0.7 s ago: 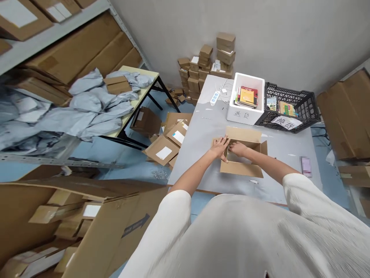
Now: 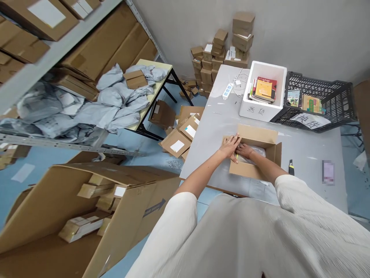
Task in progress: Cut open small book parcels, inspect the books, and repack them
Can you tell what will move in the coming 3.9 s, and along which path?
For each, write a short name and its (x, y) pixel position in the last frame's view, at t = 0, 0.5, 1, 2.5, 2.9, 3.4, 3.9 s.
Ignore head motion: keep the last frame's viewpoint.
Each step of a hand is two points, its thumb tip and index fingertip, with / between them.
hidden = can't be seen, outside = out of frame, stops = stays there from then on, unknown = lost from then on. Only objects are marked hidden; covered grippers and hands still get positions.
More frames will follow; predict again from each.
small open cardboard box: (253, 154) (253, 153) (251, 152) (249, 151) (251, 150) (249, 150) (235, 135)
book in white plastic wrap: (247, 158) (248, 157) (265, 139) (277, 169) stops
left hand: (237, 165)/(241, 138) (238, 164)/(241, 137) (236, 162)/(241, 136) (235, 161)/(239, 138) (230, 146)/(226, 131) (231, 163)/(233, 145) (219, 149)/(216, 131)
right hand: (242, 155)/(237, 153) (244, 154)/(243, 153) (280, 139)/(275, 135) (276, 157)/(275, 148) (272, 155)/(271, 148) (274, 153)/(267, 153) (260, 139)/(253, 138)

